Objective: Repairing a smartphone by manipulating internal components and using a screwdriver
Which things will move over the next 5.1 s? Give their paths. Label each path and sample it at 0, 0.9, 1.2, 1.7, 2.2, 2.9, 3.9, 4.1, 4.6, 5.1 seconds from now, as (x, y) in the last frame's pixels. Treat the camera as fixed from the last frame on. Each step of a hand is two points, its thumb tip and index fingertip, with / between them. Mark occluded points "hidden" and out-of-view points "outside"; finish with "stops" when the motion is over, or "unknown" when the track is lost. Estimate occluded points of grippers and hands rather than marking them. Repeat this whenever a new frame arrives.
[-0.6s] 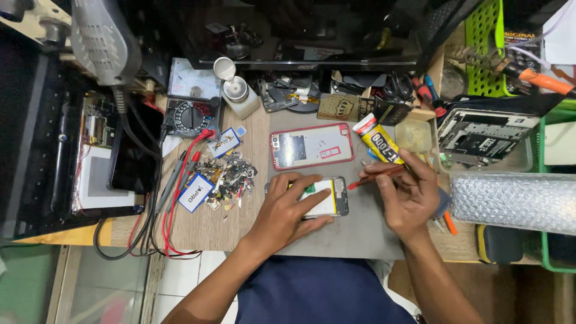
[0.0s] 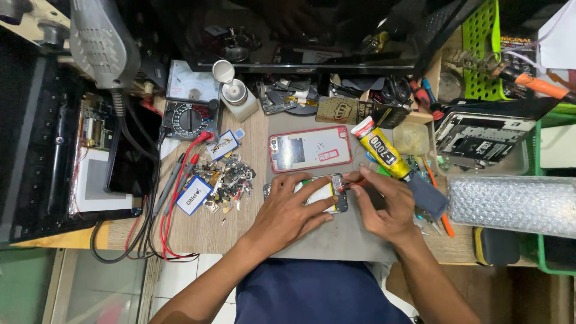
red precision screwdriver: (360, 184) (349, 187) (346, 193) (345, 194) (345, 197) (334, 192) (349, 145) (351, 144) (338, 170) (332, 173)
left hand: (331, 215)/(334, 202) (331, 216)/(334, 203) (331, 217)/(333, 204) (331, 218)/(334, 202) (331, 224)/(337, 204) (328, 226)/(332, 208) (332, 218)/(330, 202) (331, 214)/(328, 201) (312, 192)/(302, 182) (306, 191)/(305, 188)
right hand: (351, 185)/(359, 166) (350, 192)/(345, 169) (339, 192)/(345, 177) (344, 196)/(342, 181) (348, 203)/(346, 177) (339, 197)/(337, 181) (349, 145)/(349, 122) (347, 148)/(345, 125) (348, 166)/(354, 140) (338, 173)/(346, 148)

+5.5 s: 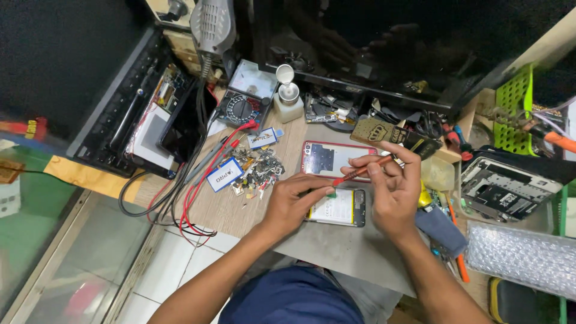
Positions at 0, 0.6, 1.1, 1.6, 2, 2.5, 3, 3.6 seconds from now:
red precision screwdriver: (362, 170) (368, 170) (370, 170) (398, 187) (391, 192) (387, 191) stops
left hand: (330, 188)/(335, 184) (334, 192)/(338, 186) (334, 189)/(339, 183) (358, 229)/(364, 212) (362, 230)/(367, 211) (361, 228)/(366, 211) (360, 228)/(365, 211) (363, 228)/(369, 211)
right hand: (375, 166)/(386, 144) (377, 166)/(390, 144) (381, 166)/(394, 145) (392, 186)/(400, 166) (388, 190)/(394, 174) (387, 190)/(393, 173) (383, 193)/(388, 176) (387, 196)/(384, 178)

